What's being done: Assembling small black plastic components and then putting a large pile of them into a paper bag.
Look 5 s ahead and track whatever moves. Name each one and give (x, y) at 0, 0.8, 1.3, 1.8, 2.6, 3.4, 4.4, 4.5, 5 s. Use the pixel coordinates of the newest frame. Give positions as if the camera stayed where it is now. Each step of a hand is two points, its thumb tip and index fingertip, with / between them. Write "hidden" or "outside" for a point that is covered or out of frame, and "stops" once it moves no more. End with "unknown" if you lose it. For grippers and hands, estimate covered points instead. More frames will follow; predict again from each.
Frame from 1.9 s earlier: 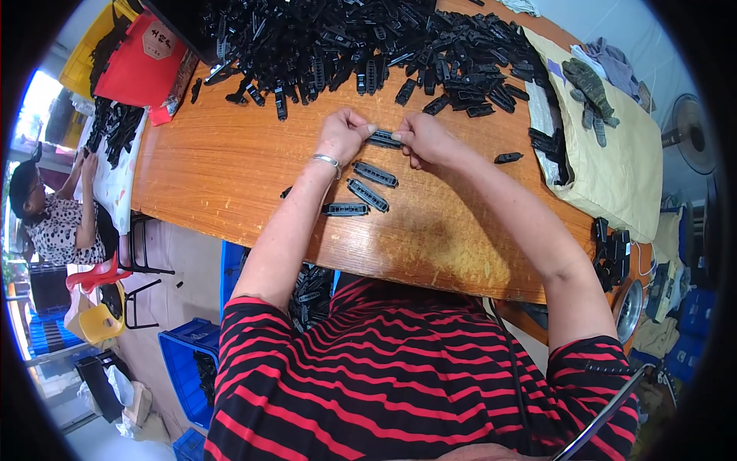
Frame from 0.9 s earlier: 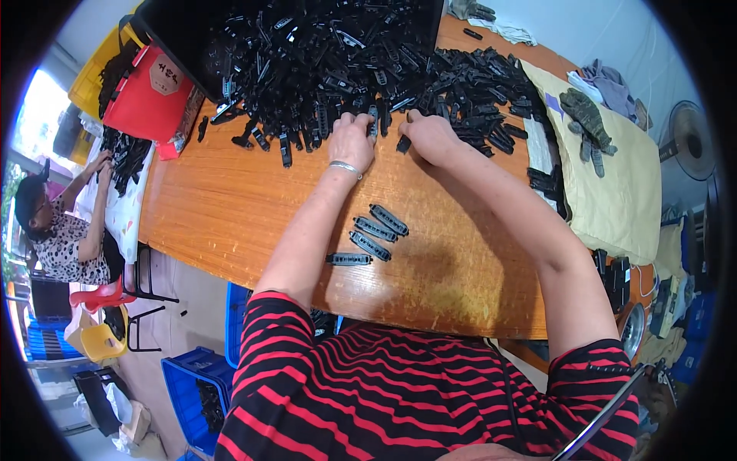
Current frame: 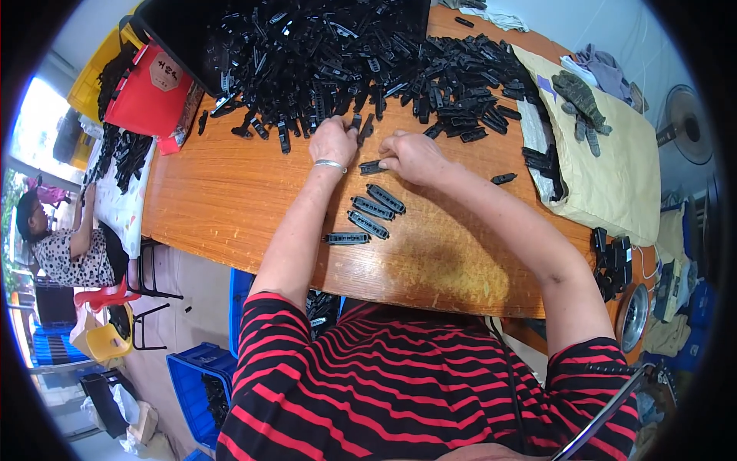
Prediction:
black plastic buckle piece: (373, 167) (377, 164) (379, 164) (381, 167) (384, 192) stops
black plastic buckle piece: (434, 130) (434, 130) (434, 130) (434, 130) (405, 145) (384, 155) (387, 158) (389, 158) (377, 150)
black plastic insert strip: (366, 128) (366, 128) (366, 128) (366, 128) (368, 124) (384, 145) (385, 153) (386, 152) hidden
left hand: (352, 128)/(345, 124) (371, 151)/(366, 155) (369, 154)/(359, 159) (371, 159)/(356, 159) (366, 135)/(356, 127) (379, 140)/(373, 134) (379, 150)/(371, 152) (379, 150)/(371, 151) (382, 149)/(380, 152)
right hand: (383, 164)/(386, 150) (380, 150)/(387, 155) (380, 154)/(393, 158) (383, 160)/(399, 165) (413, 149)/(415, 140) (391, 134)/(395, 138) (388, 150)/(404, 159) (388, 150)/(404, 159) (393, 147)/(403, 145)

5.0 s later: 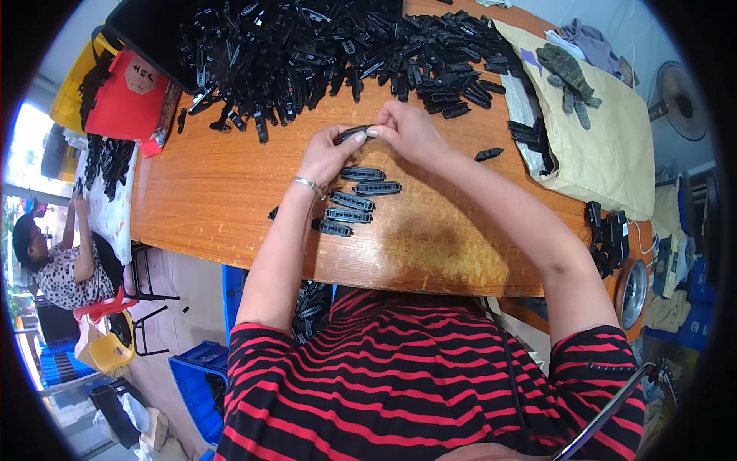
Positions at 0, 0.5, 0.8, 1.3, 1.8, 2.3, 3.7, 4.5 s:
black plastic buckle piece: (355, 134) (362, 148) (367, 156) hidden hidden hidden hidden hidden
black plastic buckle piece: hidden hidden hidden hidden (406, 128) (364, 137) (371, 138) (374, 141)
black plastic insert strip: hidden hidden hidden hidden (358, 83) (346, 109) (371, 131) (372, 137)
left hand: (361, 133)/(360, 136) (363, 155)/(355, 144) (369, 161)/(362, 150) (345, 186)/(345, 171) (364, 94)/(349, 91) (345, 118)/(335, 110) (361, 124)/(356, 125) (362, 130)/(356, 126)
right hand: (372, 130)/(383, 127) (375, 153)/(376, 143) (374, 164)/(376, 155) (464, 117)/(463, 106) (412, 133)/(417, 122) (373, 146)/(383, 134) (376, 130)/(384, 134) (377, 136)/(390, 141)

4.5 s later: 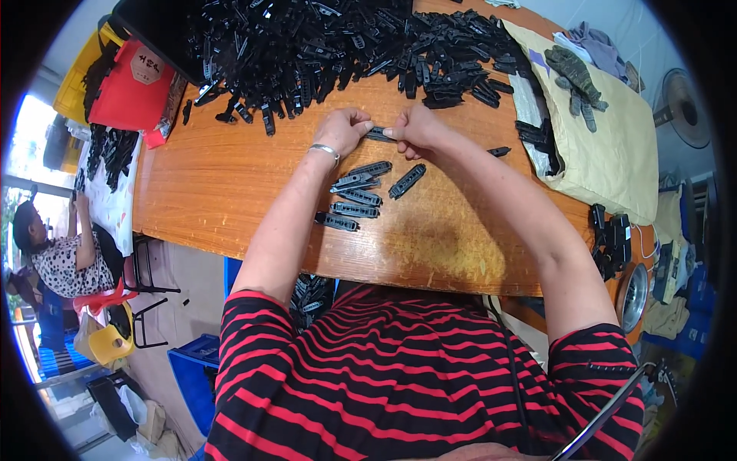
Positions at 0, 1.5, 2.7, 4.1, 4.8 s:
left hand: (369, 125)/(363, 120) (340, 241)/(322, 197) (226, 154)/(213, 147) (243, 93)/(240, 88) (235, 70)/(224, 72)
right hand: (384, 131)/(397, 137) (352, 188)/(344, 176) (443, 180)/(441, 168) (446, 193)/(440, 176) (448, 194)/(439, 178)

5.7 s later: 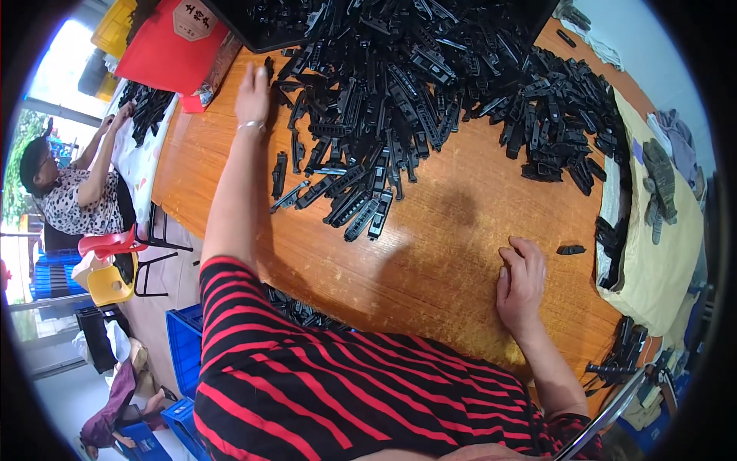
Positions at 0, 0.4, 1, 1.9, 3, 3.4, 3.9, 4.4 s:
grey work glove: (660, 184) (660, 184) (660, 184) (660, 184) (660, 184) (660, 184) (660, 184) (654, 165)
left hand: (259, 71)/(249, 65) (311, 63)/(301, 50) (331, 139)/(301, 118) (352, 218)/(341, 181) (357, 222)/(344, 184) (354, 227)/(342, 188) unknown
right hand: (507, 270)/(506, 252) (505, 261)/(504, 247) (497, 251)/(498, 239) (571, 216)/(584, 210) (604, 207)/(619, 202) (592, 161)/(603, 158) (622, 147)/(632, 149) (652, 163)/(662, 153)

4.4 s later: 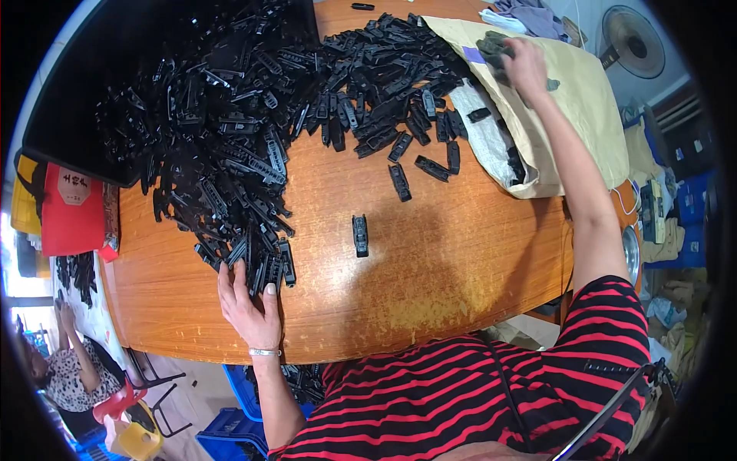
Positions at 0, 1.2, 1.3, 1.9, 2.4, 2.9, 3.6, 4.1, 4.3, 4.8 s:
large tan paper bag: (558, 121) (558, 121) (558, 121) (558, 121) (558, 121) (558, 121) (558, 121) (558, 121) (558, 121) (546, 105)
grey work glove: (502, 53) (442, 11) stops
left hand: (269, 285)/(238, 262) (270, 290)/(239, 270) (269, 291)/(238, 272) (266, 294)/(237, 272) (269, 291)/(238, 271) (264, 290)/(237, 267) (251, 290)/(233, 269) (249, 290)/(229, 269) (251, 287)/(230, 265) (255, 285)/(235, 264)
right hand: (502, 53)/(508, 36) (411, 9)/(418, 12) (406, 17)/(414, 20) (378, 47)/(383, 48) (353, 29)/(357, 25) (357, 67)/(358, 60) (610, 145)/(613, 152) (602, 169)/(610, 177) (603, 173)/(607, 175) (627, 65)/(629, 70)

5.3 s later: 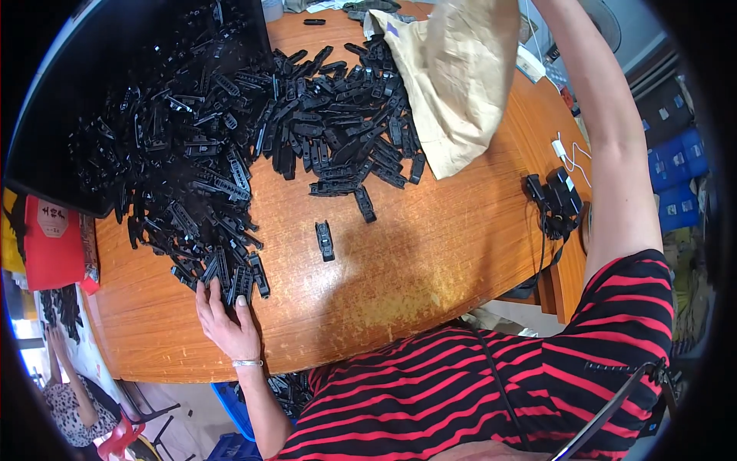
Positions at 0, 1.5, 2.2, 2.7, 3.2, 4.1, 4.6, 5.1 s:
large tan paper bag: (458, 81) (355, 68) (211, 30) (234, 86) (224, 63) (248, 24) (221, 77) (216, 89)

